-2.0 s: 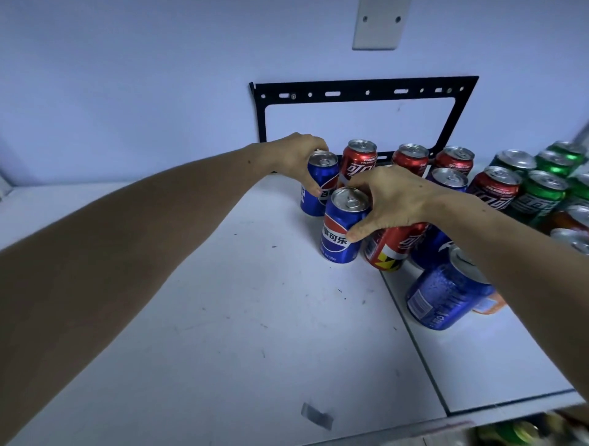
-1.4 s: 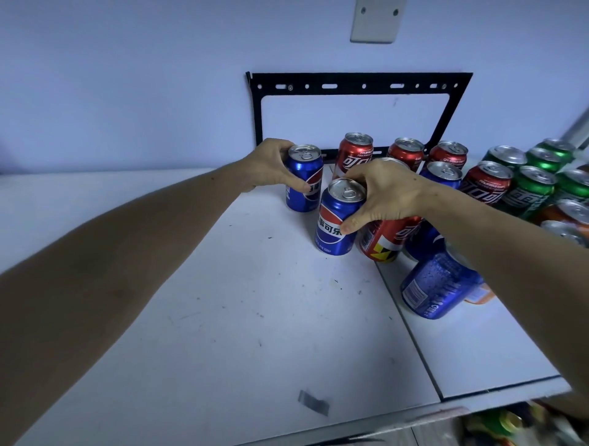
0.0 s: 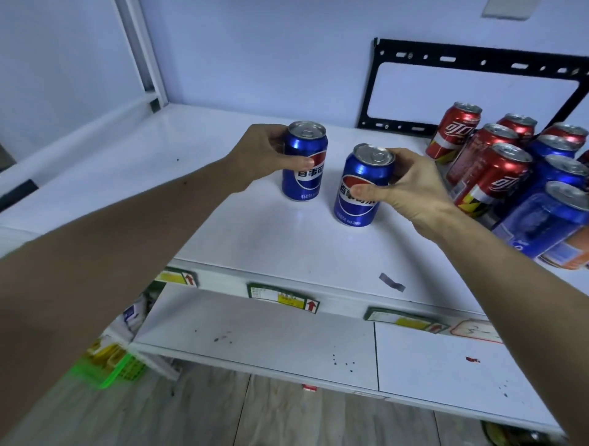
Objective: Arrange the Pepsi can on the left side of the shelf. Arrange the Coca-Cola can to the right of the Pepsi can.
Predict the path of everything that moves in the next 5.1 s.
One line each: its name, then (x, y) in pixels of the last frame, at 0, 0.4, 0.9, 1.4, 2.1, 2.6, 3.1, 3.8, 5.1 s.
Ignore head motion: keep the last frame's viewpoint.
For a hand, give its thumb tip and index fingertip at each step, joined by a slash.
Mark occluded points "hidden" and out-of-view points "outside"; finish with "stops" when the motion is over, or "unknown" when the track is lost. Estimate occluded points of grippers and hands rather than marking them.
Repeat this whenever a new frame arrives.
blue Pepsi can: (304, 161) (254, 177) (253, 205) (267, 202) (268, 203) (268, 211) stops
blue Pepsi can: (363, 185) (321, 199) (322, 223) (330, 219) stops
red Coca-Cola can: (479, 154) (479, 154) (479, 154) (479, 154) (479, 154) (479, 154) (479, 154) (479, 154) (419, 147)
left hand: (309, 165)/(307, 140) (258, 181)/(259, 152) (249, 213)/(260, 176) (265, 209)/(275, 174) (259, 218)/(281, 178) (302, 139)/(314, 108) (481, 169)/(502, 142) (509, 129)/(512, 104) (424, 145)/(433, 125)
right hand: (351, 195)/(369, 157) (313, 210)/(328, 168) (317, 236)/(328, 186) (329, 234)/(333, 185) (332, 235)/(341, 184) (411, 213)/(417, 185) outside (578, 161)/(574, 138) (493, 172)/(483, 150)

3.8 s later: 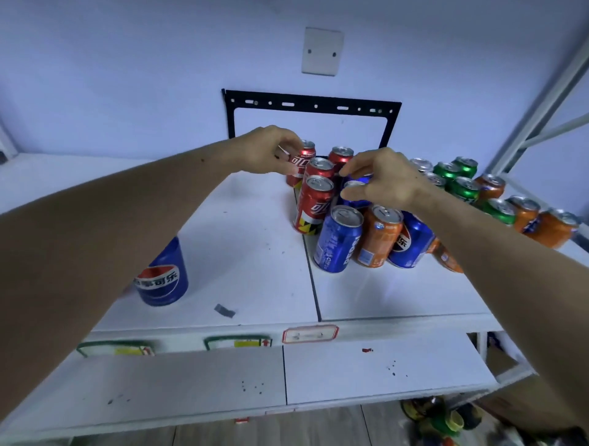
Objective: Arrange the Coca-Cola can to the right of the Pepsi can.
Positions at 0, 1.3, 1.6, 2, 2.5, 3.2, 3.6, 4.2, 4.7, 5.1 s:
red Coca-Cola can: (318, 170) (266, 182) (227, 184) (211, 187) (212, 186) (235, 222) (232, 253) (222, 266) stops
red Coca-Cola can: (314, 205) (305, 201) (275, 201) (258, 204) (262, 206) (286, 248) (280, 273) (276, 267) (272, 259) (272, 258)
left hand: (298, 171)/(303, 150) (263, 182)/(272, 163) (223, 183)/(233, 162) (204, 190)/(214, 165) (219, 188)/(218, 169) (224, 232)/(249, 200) (215, 259)/(240, 224) (218, 283)/(241, 221) (215, 284)/(240, 215) (210, 282)/(246, 214)
right hand: (341, 193)/(339, 175) (304, 203)/(303, 183) (275, 200)/(277, 183) (247, 211)/(265, 198) (238, 222)/(266, 199) (264, 276)/(288, 234) (258, 306)/(279, 257) (255, 309)/(277, 257) (254, 299)/(273, 257) (252, 300)/(276, 251)

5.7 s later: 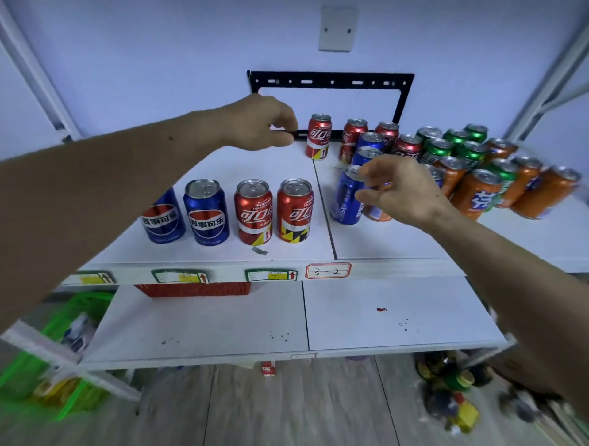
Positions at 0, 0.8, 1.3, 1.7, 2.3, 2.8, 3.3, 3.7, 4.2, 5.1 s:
red Coca-Cola can: (318, 136) (318, 136) (319, 135) (319, 137) (288, 148) (256, 160) (261, 167) (263, 161) stops
red Coca-Cola can: (352, 140) (352, 140) (352, 140) (350, 140) (321, 134) (287, 162) (290, 169) (290, 170) (294, 167) (294, 167)
left hand: (291, 137)/(294, 128) (329, 118)/(329, 114) (319, 135)/(312, 105) (326, 145)/(318, 124) unknown
right hand: (356, 195)/(359, 175) (380, 136)/(382, 123) (349, 126)/(364, 103) (343, 144)/(357, 128) (322, 137)/(320, 119) (293, 170)/(280, 145) (298, 180)/(284, 149) (298, 181)/(287, 154) (357, 113)/(358, 94) (427, 141)/(426, 116)

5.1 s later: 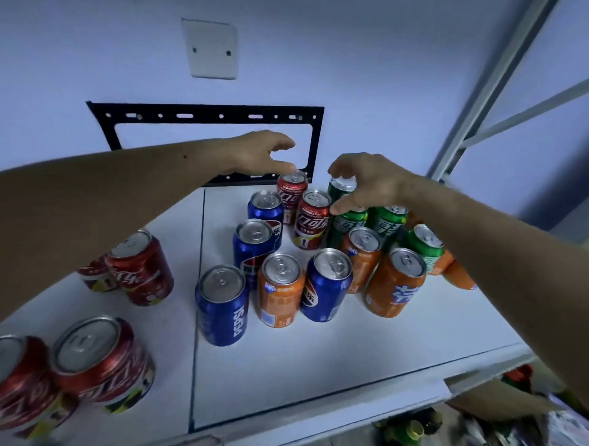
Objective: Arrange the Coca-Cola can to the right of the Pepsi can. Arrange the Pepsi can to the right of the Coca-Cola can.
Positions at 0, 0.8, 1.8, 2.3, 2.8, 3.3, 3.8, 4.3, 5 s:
red Coca-Cola can: (291, 194) (290, 194) hidden hidden (99, 194) stops
red Coca-Cola can: (312, 220) (309, 212) (165, 195) (155, 207) (160, 205) stops
blue Pepsi can: (222, 305) (222, 305) (222, 305) (222, 305) (222, 305) (222, 305) (222, 305) (223, 307) (224, 336)
blue Pepsi can: (325, 285) (325, 285) (325, 285) (325, 285) (325, 285) (325, 285) (325, 285) (322, 289) (333, 313)
left hand: (294, 168)/(291, 142) (289, 198)/(295, 175) unknown
right hand: (331, 212)/(331, 172) (309, 220)/(306, 198) (162, 203)/(172, 179) (148, 218)/(156, 187) (165, 183)/(179, 153) (230, 244)/(238, 203) (323, 318)/(318, 247) (329, 305)/(319, 251) (329, 343)/(331, 269)

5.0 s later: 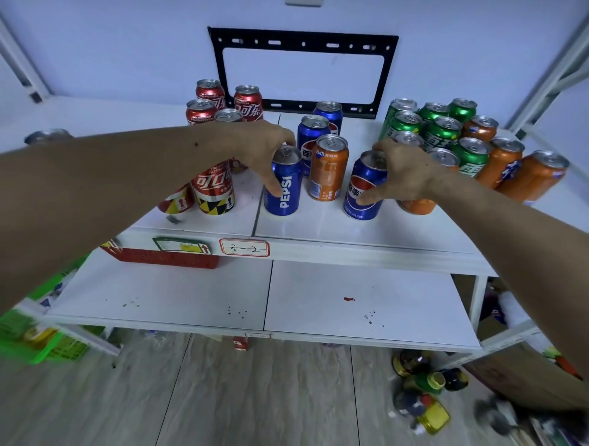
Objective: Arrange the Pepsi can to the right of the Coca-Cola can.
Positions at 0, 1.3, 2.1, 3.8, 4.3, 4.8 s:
blue Pepsi can: (283, 181) (157, 86) (83, 113) hidden hidden hidden
blue Pepsi can: (366, 186) (287, 94) (138, 123) (149, 143) stops
blue Pepsi can: (312, 138) (312, 138) (312, 138) (312, 138) (313, 140) (306, 126)
left hand: (282, 192)/(294, 152) (155, 97)/(168, 54) (73, 124)/(92, 97) (291, 105)/(315, 73) (302, 137)/(325, 114) (305, 128)/(315, 106)
right hand: (358, 199)/(372, 151) (270, 99)/(278, 48) (121, 133)/(130, 99) (351, 85)/(355, 54) (342, 132)/(321, 100) (334, 119)/(320, 95)

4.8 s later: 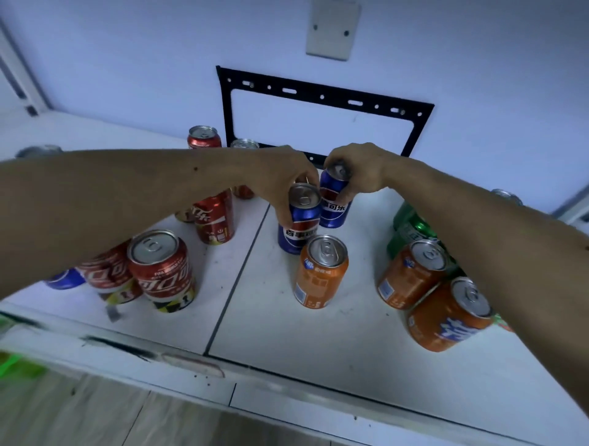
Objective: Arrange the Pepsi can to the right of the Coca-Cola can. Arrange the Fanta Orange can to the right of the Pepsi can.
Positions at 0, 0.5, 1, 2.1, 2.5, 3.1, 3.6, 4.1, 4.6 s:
blue Pepsi can: (299, 218) (189, 109) (13, 69) (83, 123) (100, 136) stops
blue Pepsi can: (334, 195) (271, 112) (126, 95) (143, 151) stops
orange Fanta can: (320, 272) (320, 272) (320, 272) (320, 272) (320, 272) (320, 272) (319, 273) (311, 276) (302, 281)
orange Fanta can: (412, 274) (412, 274) (412, 274) (412, 274) (412, 274) (412, 274) (406, 273) (395, 283) (381, 272)
left hand: (296, 222)/(316, 190) (173, 124)/(196, 75) outside/(23, 42) unknown
right hand: (339, 204)/(328, 170) (269, 120)/(260, 74) (110, 100)/(112, 57) (131, 156)/(146, 118) (166, 111)/(187, 64) (385, 245)/(403, 180) (408, 277)/(405, 239) (376, 279)/(403, 256) (373, 284)/(390, 250)

